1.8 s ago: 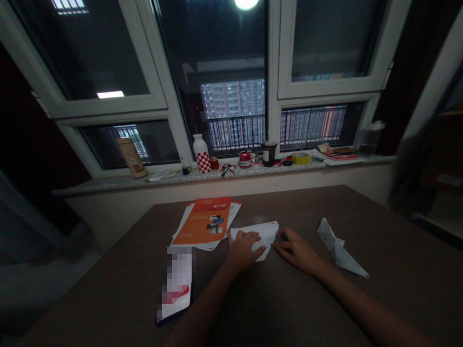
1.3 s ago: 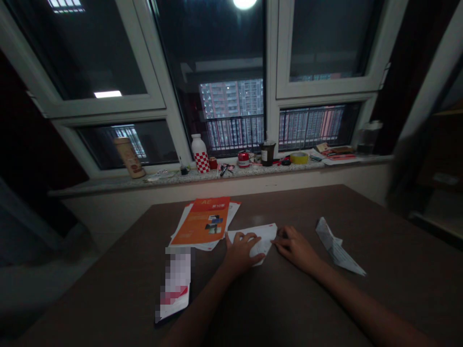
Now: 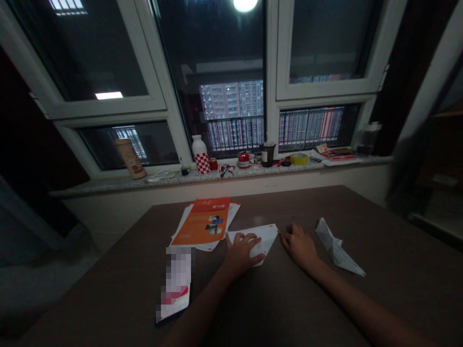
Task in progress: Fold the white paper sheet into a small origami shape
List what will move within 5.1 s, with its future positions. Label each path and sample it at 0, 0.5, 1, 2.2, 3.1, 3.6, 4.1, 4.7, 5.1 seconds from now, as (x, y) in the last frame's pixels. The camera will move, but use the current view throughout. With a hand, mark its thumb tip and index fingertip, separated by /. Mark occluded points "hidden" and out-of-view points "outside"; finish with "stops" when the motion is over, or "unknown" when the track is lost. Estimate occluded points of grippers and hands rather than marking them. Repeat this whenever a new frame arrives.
left hand: (264, 257)/(262, 240) (265, 256)/(263, 239) (264, 251)/(264, 241) (263, 251)/(263, 239) (266, 257)/(262, 239) (266, 256)/(262, 239) (264, 254)/(263, 239) (265, 265)/(264, 246) (265, 263)/(264, 249)
right hand: (282, 237)/(279, 233) (283, 237)/(279, 230) (276, 240)/(272, 239) (270, 261)/(271, 235) (280, 240)/(275, 237) (283, 234)/(279, 229) (282, 238)/(275, 229) (275, 247)/(272, 238) (273, 250)/(268, 240)

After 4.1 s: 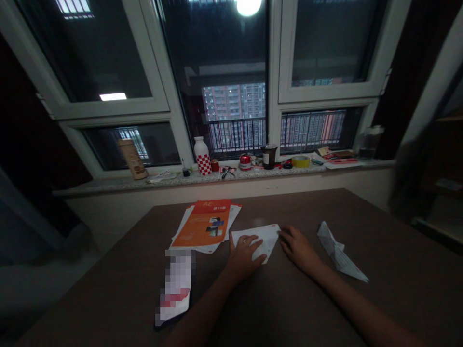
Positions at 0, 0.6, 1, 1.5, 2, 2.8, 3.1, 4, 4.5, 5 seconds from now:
left hand: (266, 257)/(264, 242) (266, 269)/(265, 249) (266, 267)/(266, 252) (266, 266)/(264, 256) (266, 265)/(263, 261) (260, 251)/(259, 245) (259, 245)/(256, 231) (260, 247)/(263, 245) (263, 250)/(265, 249) (263, 255)/(267, 247)
right hand: (283, 242)/(277, 232) (276, 251)/(273, 242) (275, 254)/(269, 243) (274, 255)/(271, 253) (276, 261)/(272, 262) (278, 256)/(275, 257) (276, 253)/(274, 253) (274, 256)/(267, 249) (278, 251)/(267, 246) (275, 247)/(269, 243)

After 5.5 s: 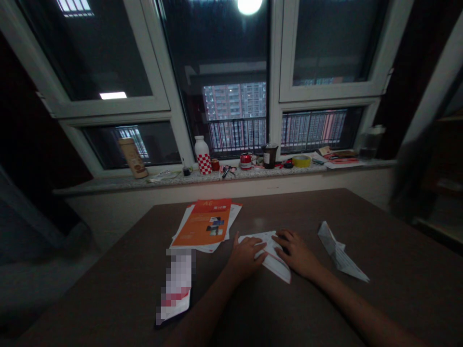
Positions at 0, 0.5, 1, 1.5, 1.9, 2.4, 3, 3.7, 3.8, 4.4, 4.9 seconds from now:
left hand: (266, 254)/(269, 246) (263, 252)/(262, 254) (263, 252)/(264, 246) stops
right hand: (276, 250)/(271, 238) (287, 250)/(268, 244) (276, 257)/(267, 247) (277, 258)/(267, 256) (278, 261)/(267, 260) stops

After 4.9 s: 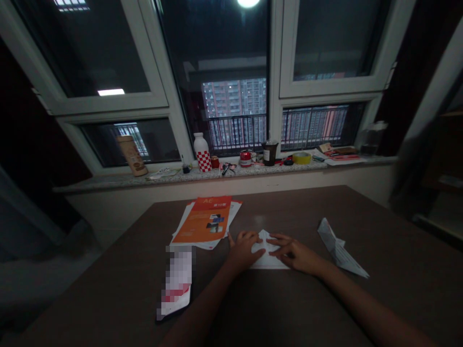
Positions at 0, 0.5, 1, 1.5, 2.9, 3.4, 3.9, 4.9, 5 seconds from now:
right hand: (278, 258)/(269, 257) (277, 259)/(267, 255) (277, 259)/(267, 256) (277, 259)/(267, 255) (277, 255)/(269, 254) (278, 244)/(268, 237) (276, 240)/(268, 236) stops

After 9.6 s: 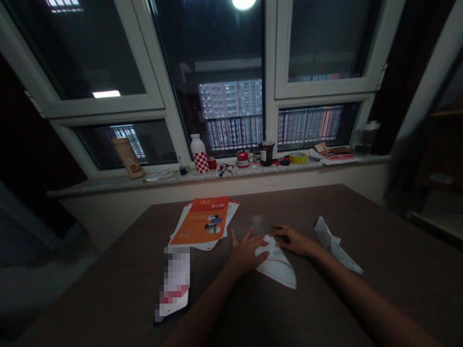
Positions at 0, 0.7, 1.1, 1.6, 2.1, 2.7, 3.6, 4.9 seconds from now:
left hand: (269, 254)/(269, 245) (269, 256)/(269, 245) (267, 251)/(269, 242) (266, 251)/(268, 242) (266, 251)/(267, 242) (263, 246)/(268, 241) (261, 248)/(267, 238) (263, 252)/(268, 243)
right hand: (277, 245)/(270, 235) (274, 238)/(270, 237) (274, 237)/(269, 232) (274, 236)/(271, 236) (276, 243)/(271, 236) (276, 242)/(271, 236) (272, 255)/(267, 246) (274, 253)/(268, 246)

